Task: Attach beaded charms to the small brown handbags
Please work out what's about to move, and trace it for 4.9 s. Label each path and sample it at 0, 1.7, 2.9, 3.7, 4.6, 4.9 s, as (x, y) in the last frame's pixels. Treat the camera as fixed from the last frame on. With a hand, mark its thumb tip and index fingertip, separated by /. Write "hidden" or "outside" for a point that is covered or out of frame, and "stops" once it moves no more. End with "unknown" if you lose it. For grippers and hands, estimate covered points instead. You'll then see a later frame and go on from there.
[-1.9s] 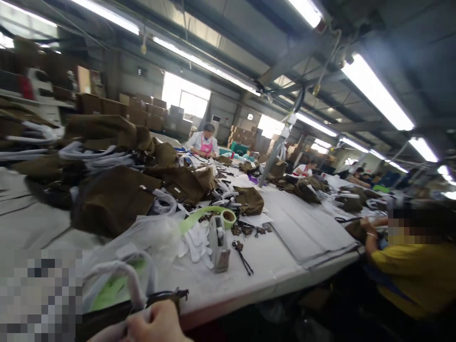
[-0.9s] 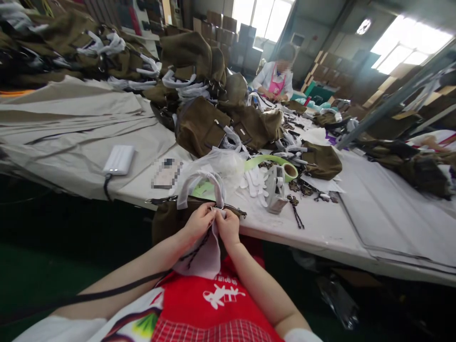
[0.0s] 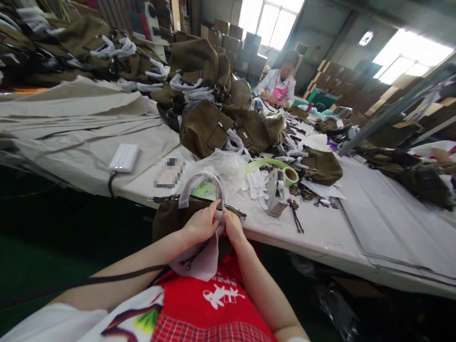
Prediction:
white wrapping sheet: (202, 253) hidden (195, 241) (197, 229) (200, 221) (198, 223)
right hand: (223, 210)/(220, 220) (284, 208)/(282, 214) (216, 208)/(221, 217) (199, 222)/(200, 227) (203, 214)/(199, 232) (205, 208)/(204, 224)

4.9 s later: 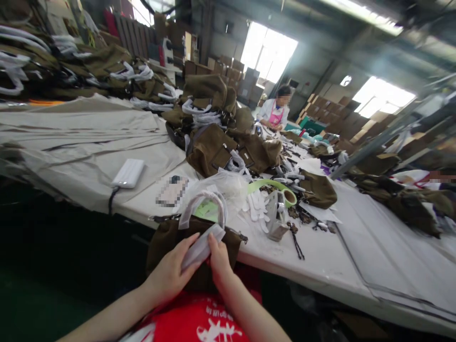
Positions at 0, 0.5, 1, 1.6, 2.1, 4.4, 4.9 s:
white wrapping sheet: (202, 247) (207, 245) (200, 256) (204, 253) (201, 255) (205, 256) (211, 258)
right hand: (210, 231)/(207, 249) (216, 235)/(216, 250) (287, 220)/(283, 225) (258, 240)/(257, 245) (208, 247)/(215, 257) (288, 224)/(284, 228) (219, 270)/(216, 280)

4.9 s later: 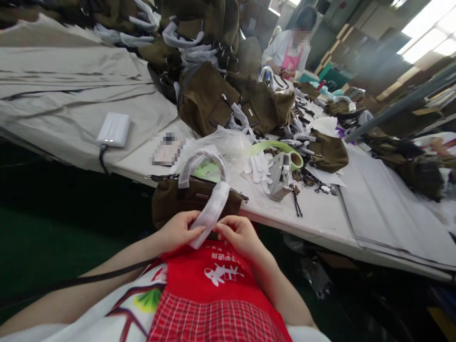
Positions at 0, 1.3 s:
white wrapping sheet: (210, 215) (201, 217)
left hand: (208, 228)/(211, 224) (195, 220)/(196, 222)
right hand: (217, 225)/(216, 232) (214, 222)/(214, 218)

